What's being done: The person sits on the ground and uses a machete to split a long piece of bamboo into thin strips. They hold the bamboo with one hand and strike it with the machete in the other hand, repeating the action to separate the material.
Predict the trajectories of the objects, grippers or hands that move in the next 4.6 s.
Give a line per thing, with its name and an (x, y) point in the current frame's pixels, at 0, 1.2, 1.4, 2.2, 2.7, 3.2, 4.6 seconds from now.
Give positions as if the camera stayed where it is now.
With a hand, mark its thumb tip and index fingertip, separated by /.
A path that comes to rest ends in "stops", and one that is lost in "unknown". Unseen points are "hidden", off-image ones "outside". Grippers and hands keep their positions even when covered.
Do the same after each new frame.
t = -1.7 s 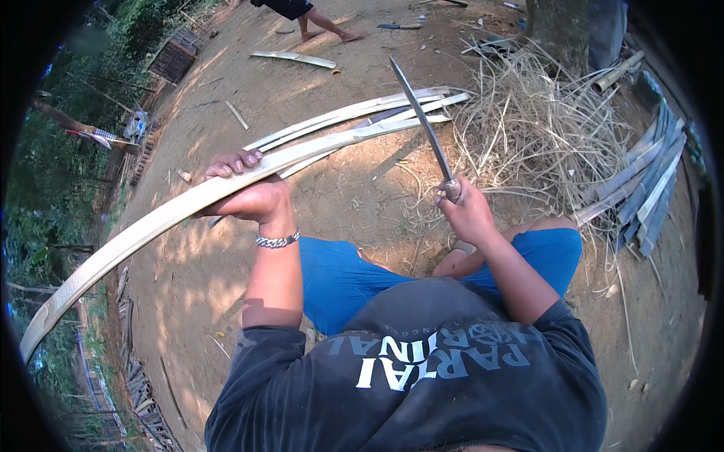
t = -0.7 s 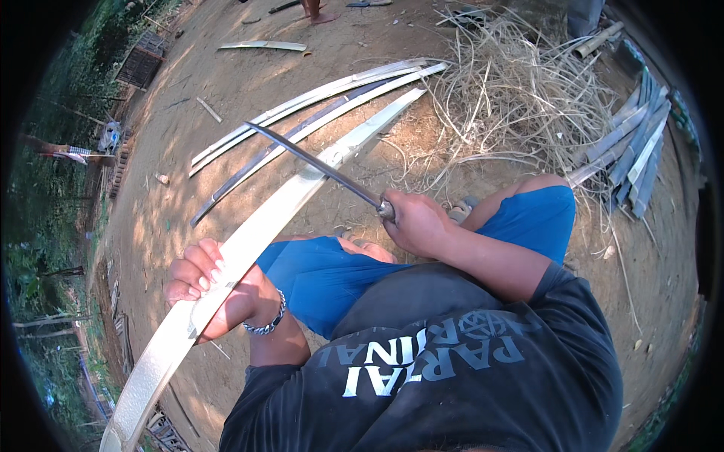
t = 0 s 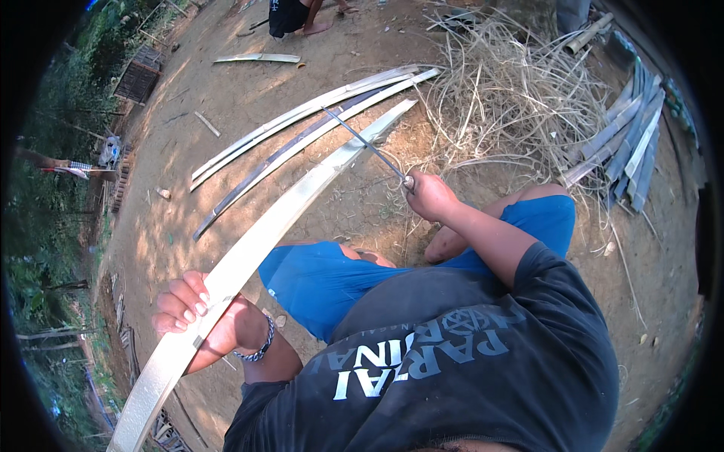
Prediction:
machete: (370, 147) (297, 169) (382, 133) (362, 120) (375, 123) (353, 123) (419, 146)
long split bamboo slat: (258, 243) (229, 195) (223, 181) hidden hidden hidden hidden
right hand: (406, 195)/(405, 187) (376, 198)/(371, 189) (406, 175)/(403, 171) (391, 152)/(389, 148) (402, 152)/(402, 148) (390, 154)/(388, 149) (431, 169)/(433, 170)

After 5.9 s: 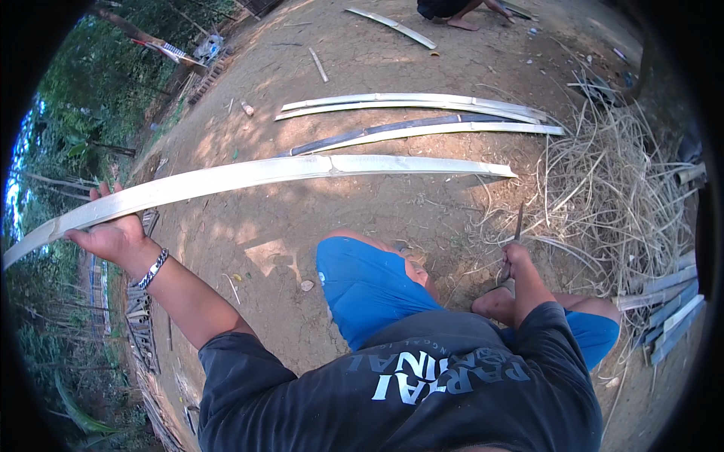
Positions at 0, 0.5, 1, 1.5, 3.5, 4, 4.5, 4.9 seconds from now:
machete: (518, 229) (504, 208) (514, 155) (300, 248) (485, 181) (404, 179) (472, 160) (445, 168)
long split bamboo slat: (255, 173) (179, 220) (228, 187) (319, 302) hidden hidden (343, 163) (311, 177)
left hand: (68, 236)/(90, 197) (78, 270)/(85, 241) (100, 242)/(117, 192) (186, 391)/(165, 350) unknown
right hand: (503, 247)/(503, 250) (493, 236)/(494, 237) (494, 218)/(501, 214) (401, 314)/(410, 289) (498, 233)/(500, 225) (475, 245)/(476, 233) (491, 227)/(492, 221) (472, 237)/(473, 230)

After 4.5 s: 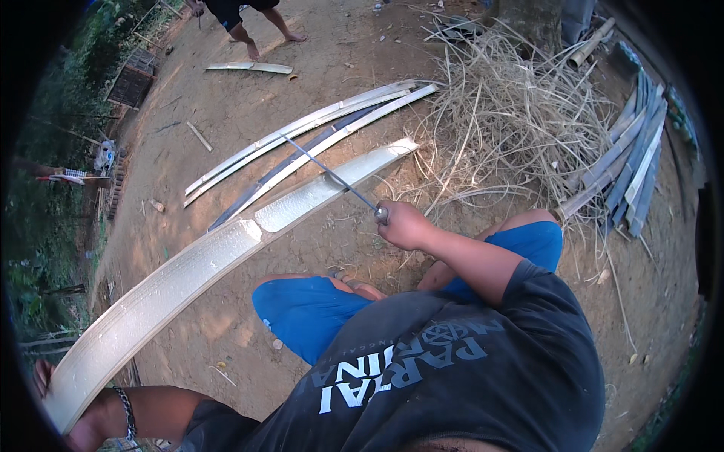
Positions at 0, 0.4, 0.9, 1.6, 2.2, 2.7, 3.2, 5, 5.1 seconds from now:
machete: (335, 176) (311, 200) (344, 202) (348, 209) (314, 219) (373, 178) (352, 190) (411, 185) (410, 179)
long split bamboo slat: (221, 251) (200, 279) (192, 300) (212, 308) (214, 290) (205, 279) (216, 274) (213, 264) (211, 257)
right hand: (382, 226)/(382, 219) (364, 246)/(365, 238) (376, 249)/(376, 244) (393, 252)/(393, 246) (379, 244)/(377, 236) (396, 211)/(397, 208) (390, 217)/(389, 214) (428, 207)/(431, 207) (425, 205)/(428, 204)

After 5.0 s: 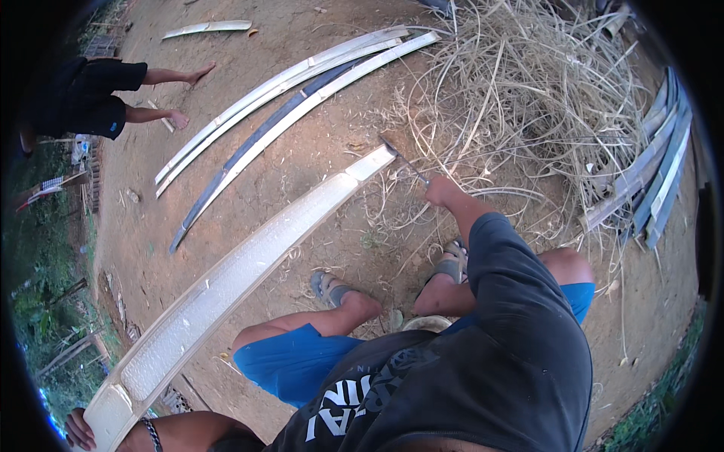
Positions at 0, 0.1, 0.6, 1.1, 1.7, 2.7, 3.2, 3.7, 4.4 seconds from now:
machete: (408, 164) (407, 158) (313, 173) (448, 157) (457, 164) (229, 367) (195, 442) (310, 347) (248, 366)
long split bamboo slat: (175, 337) (170, 336) (150, 407) (162, 448) (110, 411) outside outside outside outside
right hand: (429, 195)/(432, 193) (425, 193)/(429, 190) (318, 255)/(330, 250) (440, 213)/(444, 207) (442, 218)/(449, 215) (329, 411)/(337, 392) (319, 445)/(321, 438) (388, 381)/(390, 368) (354, 393)/(354, 379)

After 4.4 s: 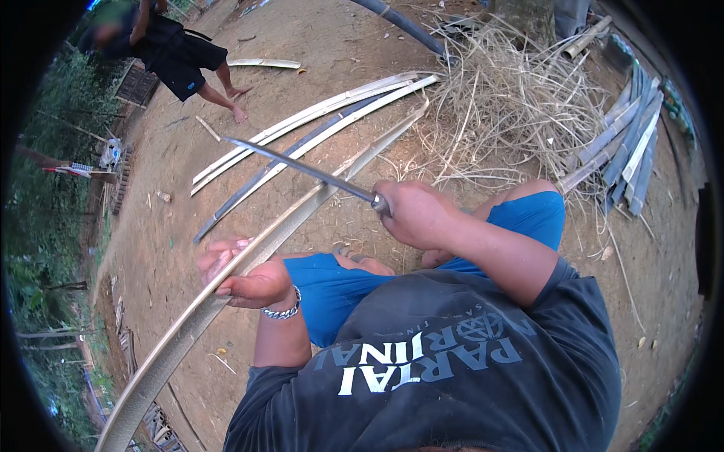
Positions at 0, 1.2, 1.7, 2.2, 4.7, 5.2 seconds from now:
machete: (311, 172) (297, 172) (255, 163) (263, 125) (312, 164) (368, 163)
long split bamboo slat: (243, 262) (252, 232) (211, 197) (212, 131) hidden hidden
left hand: (221, 287)/(224, 253) (193, 278)/(206, 247) (65, 287)/(74, 248) (53, 169)/(73, 141) unknown
right hand: (387, 215)/(386, 204) (379, 207)/(376, 195) (345, 200)/(341, 189) (352, 161)/(348, 153) (376, 185)/(374, 183) (399, 192)/(399, 190)

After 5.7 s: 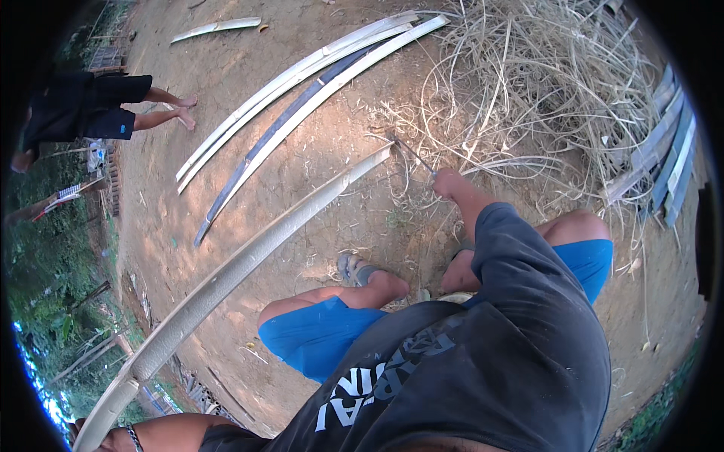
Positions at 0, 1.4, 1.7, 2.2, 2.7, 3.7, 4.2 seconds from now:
machete: (416, 157) (261, 346) (208, 425) (300, 320) (360, 240) (300, 241) (321, 230)
long split bamboo slat: hidden outside outside outside outside (235, 435) (188, 404)
right hand: (437, 192)/(439, 188) (357, 390)/(367, 370) (326, 425)/(326, 411) (381, 358)/(383, 344) (425, 289)/(425, 273) (396, 287)/(395, 273) (383, 289)/(381, 274)

